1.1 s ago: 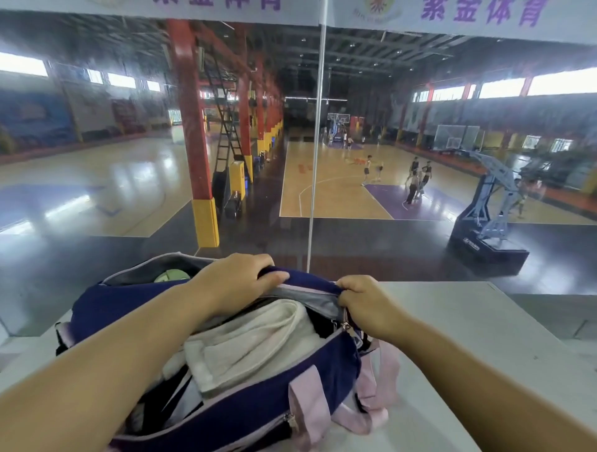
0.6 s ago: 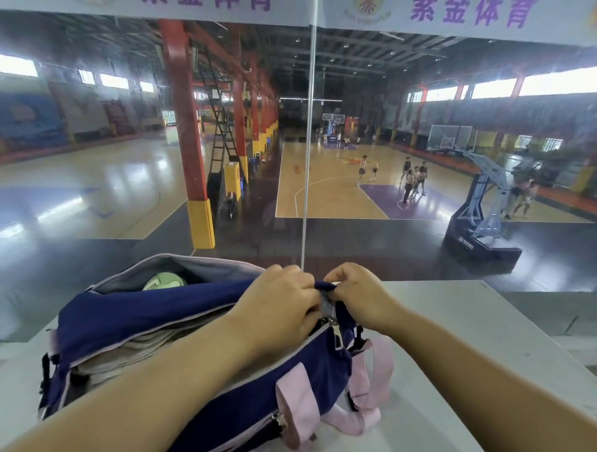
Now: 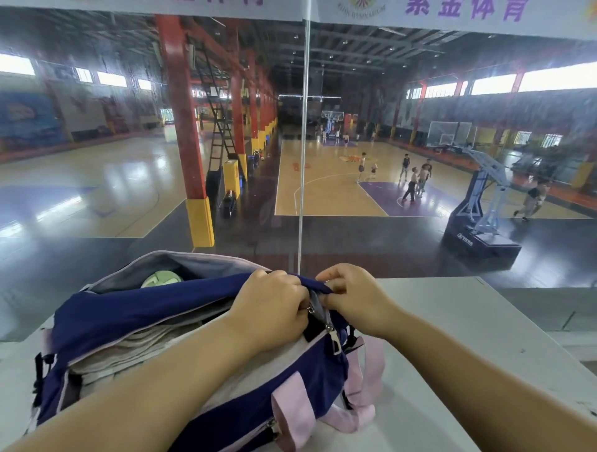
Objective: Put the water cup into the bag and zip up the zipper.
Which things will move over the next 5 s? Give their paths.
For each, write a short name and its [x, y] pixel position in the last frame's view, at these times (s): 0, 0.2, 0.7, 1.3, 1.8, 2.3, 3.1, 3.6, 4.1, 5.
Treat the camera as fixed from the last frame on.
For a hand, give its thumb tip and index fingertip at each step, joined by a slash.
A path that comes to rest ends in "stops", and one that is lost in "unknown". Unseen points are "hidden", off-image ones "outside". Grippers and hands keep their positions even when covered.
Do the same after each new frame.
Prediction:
navy duffel bag with pink straps: [201, 356] [203, 358] [213, 360] [207, 371] [205, 372] [203, 379] [196, 378] [200, 382] [199, 388] [212, 370]
left hand: [304, 304]/[300, 312] [304, 296]/[299, 304] [224, 281]/[226, 291] [158, 304]/[155, 319] [62, 360]/[47, 390] [170, 351]/[161, 349] [338, 383]/[324, 349] [355, 364]/[343, 367] [340, 351]/[339, 356] [111, 375]/[121, 375]
right hand: [324, 300]/[316, 292] [314, 318]/[313, 304] [337, 308]/[333, 300] [235, 297]/[227, 297] [251, 306]/[245, 306] [302, 321]/[300, 301] [353, 348]/[362, 366] [372, 344]/[372, 367] [349, 353]/[337, 347] [269, 355]/[269, 358]

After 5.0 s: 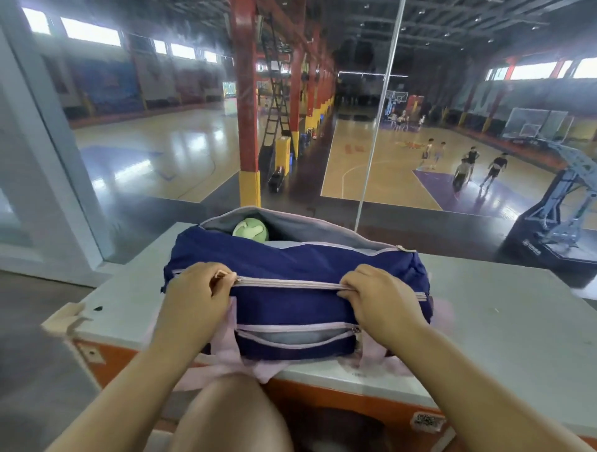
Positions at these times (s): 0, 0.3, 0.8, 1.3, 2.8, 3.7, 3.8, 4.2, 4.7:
navy duffel bag with pink straps: [297, 284] [294, 288] [291, 292] [286, 286] [297, 291] [302, 294] [301, 291] [312, 276] [310, 281]
left hand: [227, 270]/[231, 273] [161, 272]/[166, 278] [289, 264]/[286, 260] [413, 250]/[411, 237] [255, 224]/[258, 225] [275, 321]/[275, 273] [278, 314]/[276, 275] [297, 291]/[298, 254] [391, 329]/[369, 318]
right hand: [342, 283]/[340, 287] [346, 282]/[341, 288] [384, 277]/[386, 284] [424, 262]/[432, 262] [344, 240]/[338, 243] [345, 308]/[345, 279] [349, 300]/[348, 276] [365, 283]/[366, 263] [397, 332]/[388, 299]

